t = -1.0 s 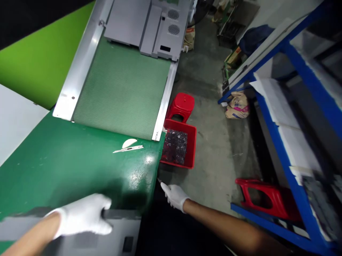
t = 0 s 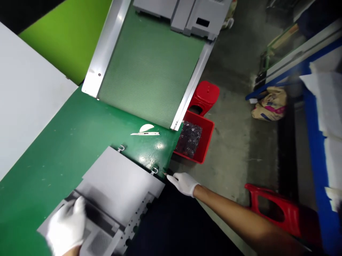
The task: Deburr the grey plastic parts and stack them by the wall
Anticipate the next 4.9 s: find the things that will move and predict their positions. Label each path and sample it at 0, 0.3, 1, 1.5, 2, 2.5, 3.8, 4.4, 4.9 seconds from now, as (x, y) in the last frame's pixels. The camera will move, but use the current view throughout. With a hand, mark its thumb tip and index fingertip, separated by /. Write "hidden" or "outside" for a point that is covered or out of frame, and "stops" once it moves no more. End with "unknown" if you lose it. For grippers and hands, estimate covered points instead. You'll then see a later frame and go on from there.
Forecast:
grey plastic panel: (104, 206) (105, 205) (105, 200) (105, 198) (106, 197) (106, 198) (105, 198) (104, 199) (104, 200)
black-handled cutting pliers: (166, 175) (161, 176) (160, 175) (161, 173) (161, 172) (160, 171) (159, 168) stops
left hand: (97, 188)/(99, 191) (160, 165)/(154, 171) (161, 165)/(154, 170) (160, 164)/(153, 168) (160, 164)/(153, 168) (159, 162)/(152, 167) (158, 163)/(153, 167) (158, 162)/(153, 166) (155, 162)/(150, 165)
right hand: (168, 176)/(175, 184) (162, 178)/(169, 183) (160, 179)/(167, 182) (160, 176)/(168, 181) (159, 176)/(168, 180) (158, 174)/(167, 178) (157, 173)/(166, 175) stops

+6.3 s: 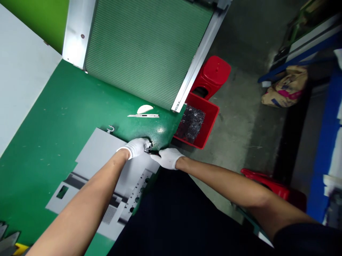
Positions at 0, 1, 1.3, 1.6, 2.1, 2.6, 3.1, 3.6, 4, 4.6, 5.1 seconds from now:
grey plastic panel: hidden (97, 183) (112, 182) (108, 182) (105, 181) (104, 181) (103, 182) (103, 182) stops
black-handled cutting pliers: (153, 152) (163, 157) (152, 154) (145, 143) (114, 141) (110, 140) stops
right hand: (151, 158)/(160, 159) (162, 159)/(169, 168) (154, 158)/(162, 167) (146, 147)/(156, 155) (111, 142)/(127, 149) (107, 143)/(124, 147) (106, 145)/(124, 148) (106, 144)/(124, 148) (107, 143)/(124, 146) (105, 144)/(122, 148) (103, 144)/(121, 147)

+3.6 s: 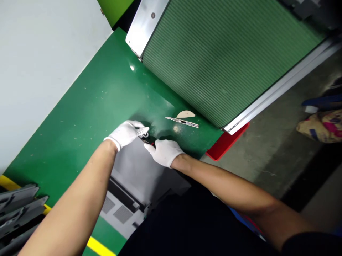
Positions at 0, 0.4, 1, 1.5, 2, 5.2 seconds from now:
black-handled cutting pliers: (149, 142) (149, 141) (148, 142) (147, 141) (149, 139) (169, 167)
slim utility knife: (183, 122) (183, 122) (183, 122) (183, 122) (183, 122) (169, 236)
right hand: (146, 145)/(157, 150) (146, 144)/(157, 147) (145, 145)/(155, 149) (143, 144)/(155, 148) (146, 142)/(157, 146) outside

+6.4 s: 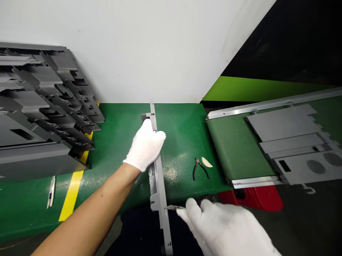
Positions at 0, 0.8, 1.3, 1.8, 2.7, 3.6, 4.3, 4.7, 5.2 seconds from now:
grey plastic panel: (159, 181) (160, 180) (160, 180) (160, 181) (181, 167) (157, 184) (167, 177) (173, 177) (172, 178)
slim utility knife: (176, 208) (179, 219) (178, 210) (179, 215) (258, 185) (183, 208) (176, 191) (180, 193) (177, 193)
left hand: (158, 135)/(153, 133) (159, 135)/(155, 132) (159, 135)/(155, 133) (160, 134)/(155, 132) (156, 157)/(163, 160) (159, 124)/(146, 138) (186, 122)/(178, 130) (191, 123)/(183, 132) (188, 124)/(183, 133)
right hand: (187, 214)/(198, 220) (186, 220)/(204, 230) (190, 217)/(201, 224) (189, 221)/(203, 228) (263, 191)/(246, 205) (185, 206)/(192, 234) (182, 193)/(198, 210) (187, 199)/(203, 214) (186, 197)/(204, 212)

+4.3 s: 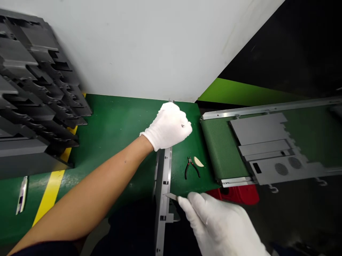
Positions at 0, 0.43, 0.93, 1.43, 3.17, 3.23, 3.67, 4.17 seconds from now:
grey plastic panel: (164, 181) (170, 182) (169, 182) (168, 182) (160, 172) (157, 173) (144, 187) (139, 197)
slim utility knife: (175, 198) (178, 200) (175, 199) (173, 212) (198, 185) (184, 186) (175, 205) (161, 232)
right hand: (182, 201)/(197, 219) (187, 206)/(202, 222) (186, 204)/(203, 220) (183, 212)/(202, 225) (186, 191)/(190, 195) (176, 193)/(181, 199) (173, 219)/(175, 218) (170, 237)/(189, 250)

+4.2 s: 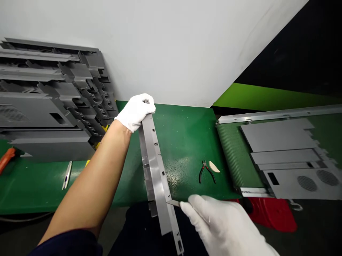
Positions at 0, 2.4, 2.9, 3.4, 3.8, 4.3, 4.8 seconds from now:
grey plastic panel: (158, 178) (156, 183) (150, 173) (146, 171) (147, 173) stops
slim utility knife: (177, 203) hidden (173, 158) (146, 110) (147, 111) (148, 111) (148, 114)
left hand: (154, 111)/(153, 108) (151, 113)/(148, 109) (146, 97)/(151, 105) (139, 95)/(145, 106) (140, 95)/(145, 108) stops

